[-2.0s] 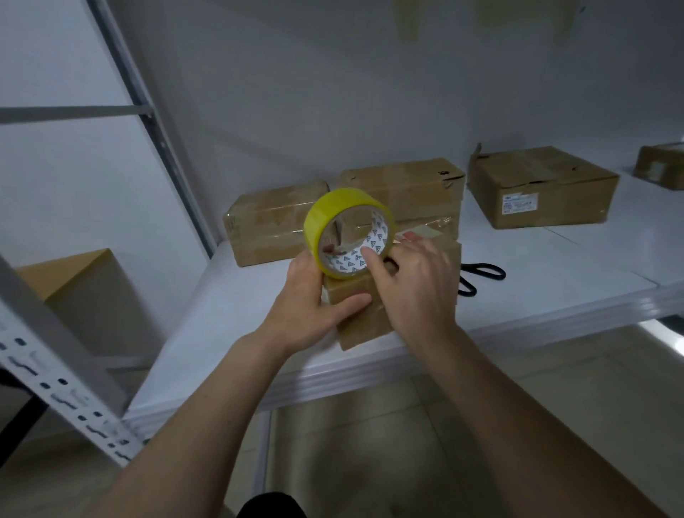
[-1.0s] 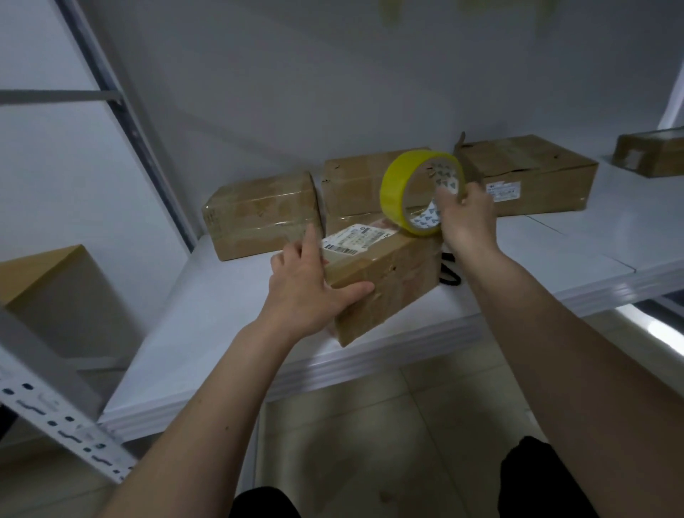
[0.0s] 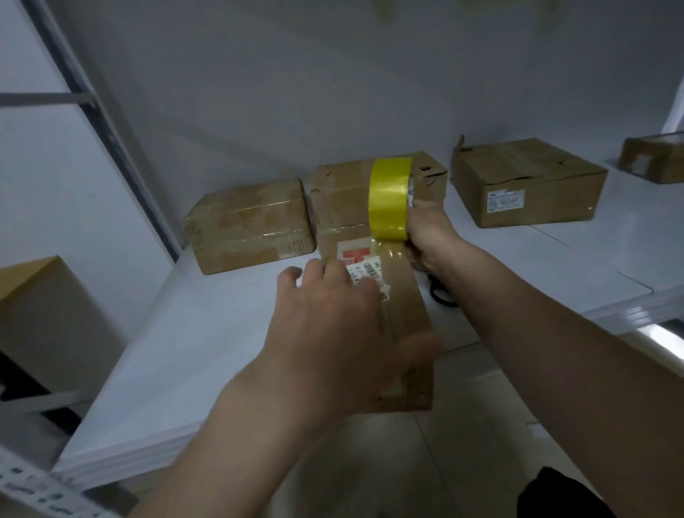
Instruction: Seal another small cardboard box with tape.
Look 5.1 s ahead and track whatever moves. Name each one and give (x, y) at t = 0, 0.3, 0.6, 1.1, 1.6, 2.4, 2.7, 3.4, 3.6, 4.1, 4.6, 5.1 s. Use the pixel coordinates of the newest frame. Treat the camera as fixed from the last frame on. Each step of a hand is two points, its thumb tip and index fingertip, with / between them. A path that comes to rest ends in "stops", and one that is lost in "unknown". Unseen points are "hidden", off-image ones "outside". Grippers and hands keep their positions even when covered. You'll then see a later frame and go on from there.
yellow tape roll: (391, 199) (393, 199) (386, 200) (391, 204) (392, 203) (390, 193) (381, 193) (376, 197) (379, 195) (380, 194) (388, 192) (396, 192)
small cardboard box with red and white labels: (379, 320) (389, 314) (386, 315) (389, 316) (393, 328) (417, 337) stops
black-handled scissors: (438, 286) (438, 286) (438, 286) (438, 286) (441, 280) (443, 272) (470, 270) (511, 256) (497, 261) (463, 250) (458, 242) (467, 243)
left hand: (454, 330)/(375, 296) (416, 278)/(389, 246) (404, 279)/(415, 258) (404, 253)/(367, 245) (404, 252)/(375, 177) (415, 247)/(378, 190) (409, 245)/(381, 193) (395, 254)/(381, 207) (400, 254)/(387, 201) (400, 254)/(378, 192) (405, 251)/(375, 180) (407, 247)/(372, 165)
right hand: (387, 203)/(388, 217) (384, 207)/(381, 219) (382, 199)/(384, 213) (380, 215)/(375, 218) (442, 184)/(391, 197) (444, 278)/(469, 268) (482, 292)/(496, 289) (520, 286)/(499, 271) (505, 293)/(487, 280) (473, 281)/(468, 270) (470, 279)/(491, 256) (472, 277)/(484, 255)

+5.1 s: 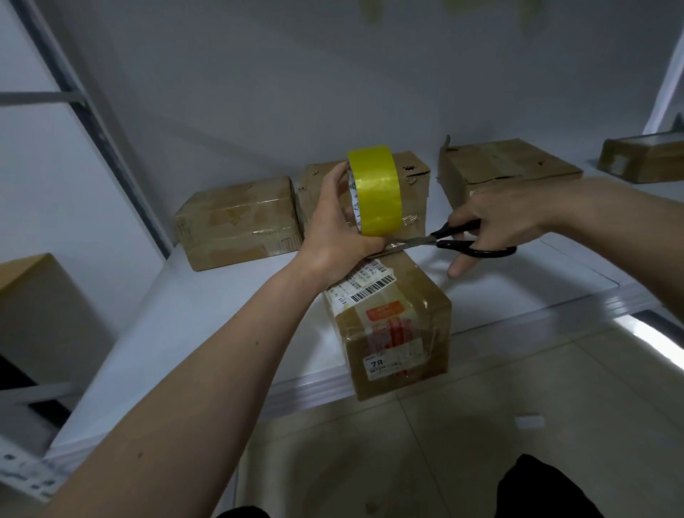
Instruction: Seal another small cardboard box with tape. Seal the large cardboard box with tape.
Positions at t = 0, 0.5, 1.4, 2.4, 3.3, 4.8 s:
yellow tape roll: (375, 191) (376, 190) (332, 171) (273, 279) (121, 271) (264, 203)
small cardboard box with red and white labels: (389, 321) (389, 321) (389, 321) (389, 308) (238, 205) (228, 167)
black-handled scissors: (444, 240) (433, 238) (449, 225) hidden (495, 263) (495, 263)
left hand: (386, 244)/(353, 165) (386, 245)/(354, 170) (369, 218)/(298, 153) (322, 275)/(308, 265) (183, 286)/(142, 256) (310, 228)/(284, 204)
right hand: (445, 273)/(459, 252) (431, 275)/(443, 249) (438, 259)/(485, 236) (351, 222)/(362, 239) (279, 175)/(304, 185) (435, 163)/(428, 175)

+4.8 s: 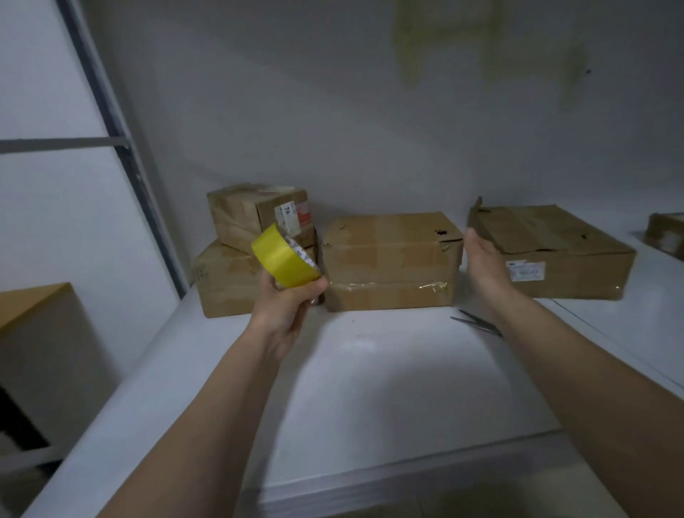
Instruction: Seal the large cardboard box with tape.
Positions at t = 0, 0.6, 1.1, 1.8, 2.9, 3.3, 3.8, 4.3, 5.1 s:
yellow tape roll: (286, 257) (314, 278) (230, 438) (264, 235) (319, 240) (393, 235) (398, 206) (387, 233) (389, 238)
large cardboard box with a small hole: (391, 261) (395, 275) (359, 391) (296, 438) (296, 438) (312, 401) (311, 393) (316, 384) (316, 384)
left hand: (332, 288)/(307, 259) (344, 342)/(344, 292) outside/(304, 474) (227, 357)/(254, 304) (245, 327)/(255, 295) (245, 371)/(259, 307) (283, 382)/(258, 325) (309, 388)/(291, 344) (303, 333)/(303, 336)
right hand: (469, 229)/(460, 238) (478, 227)/(469, 218) (454, 294)/(431, 294) (245, 222)/(241, 211) (297, 247)/(294, 253) (374, 240)/(370, 238) (373, 219)/(368, 223) (370, 240)/(373, 241) (372, 239)/(373, 243)

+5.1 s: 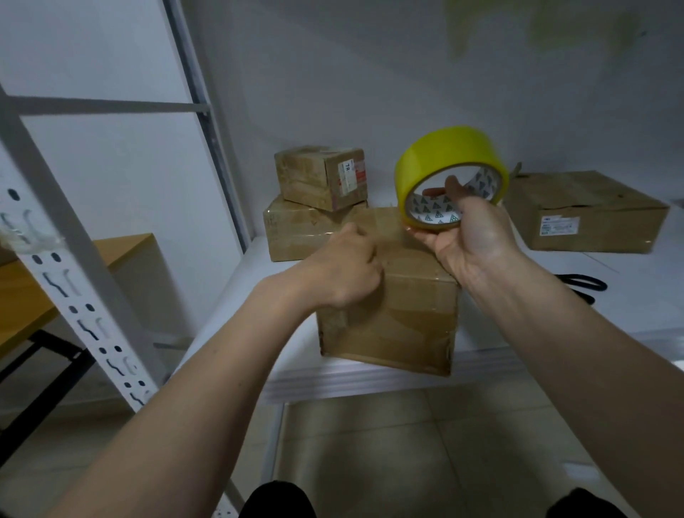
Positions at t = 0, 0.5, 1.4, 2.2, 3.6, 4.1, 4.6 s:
yellow tape roll: (451, 178) (457, 178) (487, 171) (575, 174) (403, 184) (431, 207) (438, 213)
left hand: (379, 253)/(373, 261) (363, 238)/(363, 231) (401, 282)/(374, 244) (296, 239)/(259, 206) (322, 221)/(325, 228) (340, 240)/(331, 257) (362, 242)/(353, 251)
right hand: (436, 180)/(437, 183) (442, 178)/(440, 183) (461, 175)/(441, 184) (536, 188)/(524, 187) (407, 209)/(403, 188) (449, 194)/(440, 196) (456, 198)/(447, 202)

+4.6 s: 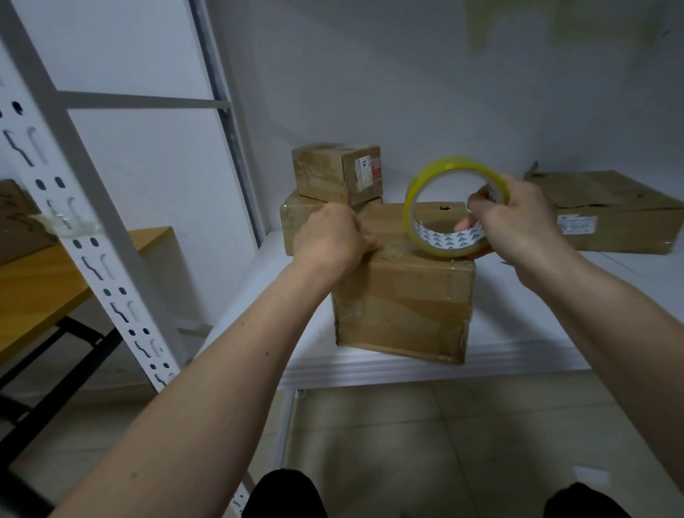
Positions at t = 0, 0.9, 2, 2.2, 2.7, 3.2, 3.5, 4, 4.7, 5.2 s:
yellow tape roll: (456, 208) (448, 214) (452, 218) (448, 218) (446, 216) (473, 218) (501, 224) (524, 243) (528, 268) (520, 287)
left hand: (380, 236)/(371, 245) (422, 283)/(401, 241) (412, 275)/(401, 277) (408, 282)/(413, 263) (442, 293)/(409, 262) (435, 288)/(406, 251) (435, 284)/(408, 250) (435, 281)/(408, 252) (468, 315)/(449, 264) (469, 280)/(472, 256)
right hand: (474, 194)/(465, 198) (460, 189)/(457, 212) (467, 203)/(456, 214) (462, 203)/(453, 217) (440, 217)/(447, 224) (483, 210)/(478, 220) (507, 217)/(499, 219) (529, 242)/(520, 237) (529, 270)/(527, 261) (519, 288)/(514, 279)

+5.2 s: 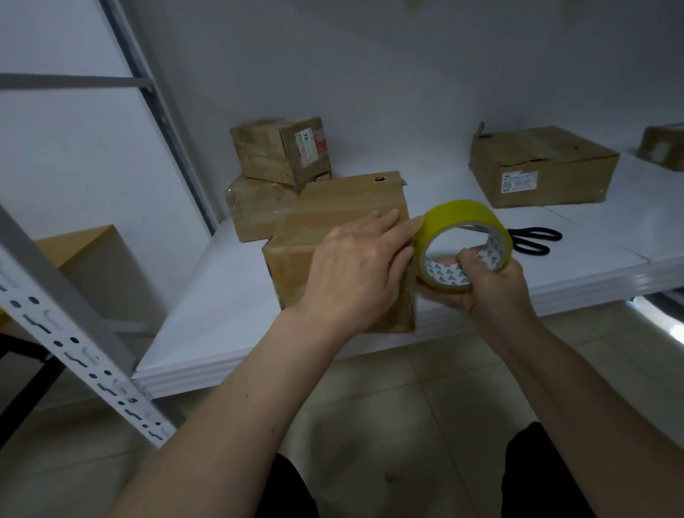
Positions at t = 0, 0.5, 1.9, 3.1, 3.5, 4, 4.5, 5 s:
yellow tape roll: (462, 247) (463, 246) (403, 141) (427, 136) (427, 136) (430, 134) (454, 136) (471, 173)
large cardboard box with a small hole: (341, 251) (342, 253) (369, 237) (370, 231) (370, 227) (367, 227) (371, 224) (373, 223)
left hand: (406, 245)/(411, 220) (408, 242)/(364, 191) (350, 219)/(319, 178) (359, 212)/(338, 180) (413, 215)/(370, 167) (415, 225)/(378, 165) (425, 220)/(392, 168) (430, 225)/(415, 169)
right hand: (461, 248)/(456, 239) (429, 268)/(424, 266) (415, 129)/(423, 159) (427, 150)/(425, 163) (429, 146)/(428, 155) (440, 138)/(434, 156) (441, 153)/(440, 162) (458, 188)/(454, 193)

